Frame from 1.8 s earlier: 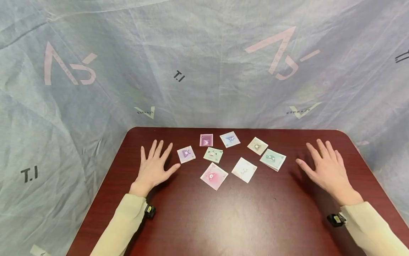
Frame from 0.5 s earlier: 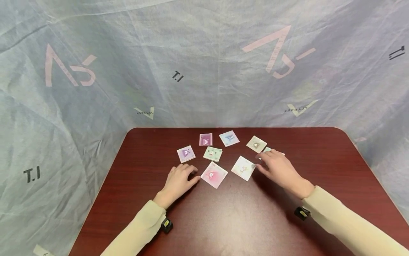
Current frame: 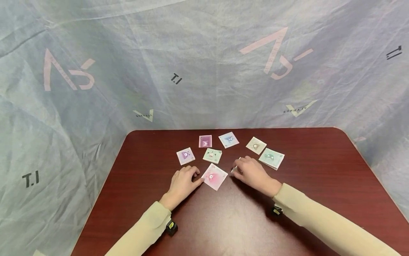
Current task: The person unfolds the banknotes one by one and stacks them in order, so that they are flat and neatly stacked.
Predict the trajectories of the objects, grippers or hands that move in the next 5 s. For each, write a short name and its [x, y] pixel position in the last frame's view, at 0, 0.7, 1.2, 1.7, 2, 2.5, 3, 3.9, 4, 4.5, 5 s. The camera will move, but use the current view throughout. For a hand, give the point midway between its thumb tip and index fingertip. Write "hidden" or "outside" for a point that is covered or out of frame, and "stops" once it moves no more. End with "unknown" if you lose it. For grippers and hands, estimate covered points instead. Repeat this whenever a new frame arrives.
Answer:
pink 100 banknote: [214, 177] [214, 177] [214, 177] [216, 174] [220, 171] [222, 170] [225, 170] [226, 171] [227, 170] [230, 169] [232, 182]
left hand: [202, 178] [202, 181] [202, 181] [203, 180] [206, 171] [210, 171] [212, 169] [215, 170] [214, 171] [210, 174] [211, 177]
right hand: [234, 171] [224, 175] [223, 174] [226, 171] [231, 169] [234, 169] [237, 169] [243, 164] [245, 164] [250, 164] [252, 174]

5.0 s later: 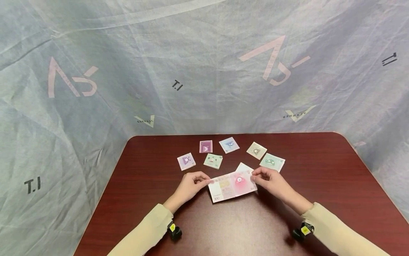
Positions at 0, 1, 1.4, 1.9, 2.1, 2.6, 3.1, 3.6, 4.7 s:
pink 100 banknote: [233, 186] [232, 194] [233, 191] [233, 198] stops
left hand: [211, 182] [214, 188] [214, 185] [214, 189] [213, 190] [214, 189] [221, 198] [216, 198] [214, 199]
right hand: [253, 178] [251, 188] [252, 186] [252, 189] [252, 190] [252, 190] [253, 190] [253, 191] [279, 165]

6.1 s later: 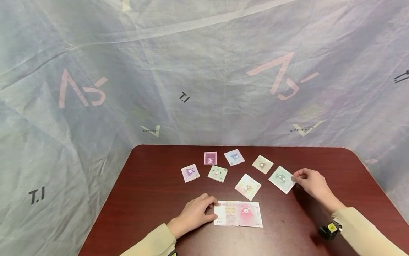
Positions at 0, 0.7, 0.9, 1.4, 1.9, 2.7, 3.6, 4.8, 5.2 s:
green 50 banknote: [282, 179] [269, 179] [262, 180] [248, 185] [245, 185] [243, 186] [236, 180] [239, 198] [240, 201]
left hand: [218, 212] [216, 208] [219, 206] [232, 196] [234, 195] [232, 194] [226, 186] [220, 198] [220, 204]
right hand: [295, 178] [280, 176] [273, 177] [261, 180] [257, 182] [255, 183] [256, 184] [261, 197] [264, 201]

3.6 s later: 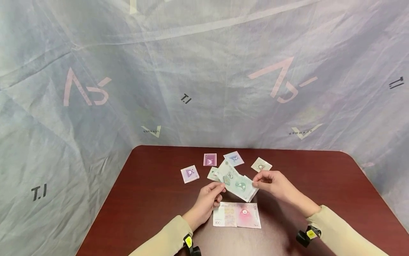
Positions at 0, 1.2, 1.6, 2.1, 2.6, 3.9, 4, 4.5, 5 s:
green 50 banknote: [235, 181] [238, 198] [239, 202] [239, 208] [237, 212] stops
left hand: [226, 187] [219, 199] [219, 204] [217, 207] [217, 213] stops
right hand: [255, 185] [260, 198] [263, 202] [261, 209] [257, 212] [256, 213] [256, 214] [257, 191] [255, 190]

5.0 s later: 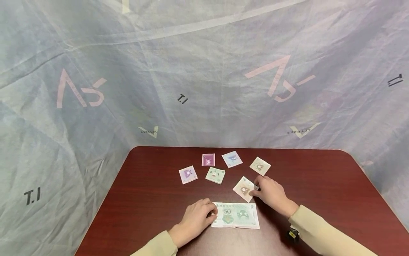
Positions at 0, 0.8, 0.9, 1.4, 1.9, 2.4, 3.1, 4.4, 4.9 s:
tan 20 banknote: [245, 188] [246, 189] [246, 189] [249, 185] [250, 182] [249, 181] [241, 184] [239, 186] [236, 194]
left hand: [216, 216] [216, 216] [216, 216] [216, 217] [216, 215] [216, 202] [226, 177] [218, 182] [218, 190]
right hand: [254, 191] [256, 187] [256, 186] [259, 184] [262, 183] [263, 181] [256, 184] [259, 184] [255, 195]

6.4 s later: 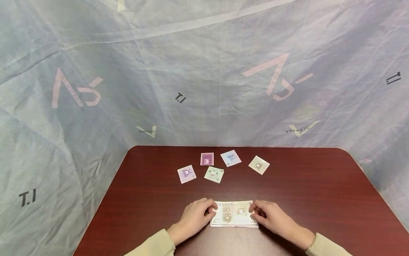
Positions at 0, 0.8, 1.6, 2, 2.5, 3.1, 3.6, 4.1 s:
right hand: [252, 215] [252, 223] [252, 215] [252, 213] [250, 197] [246, 165] [238, 156] [234, 154]

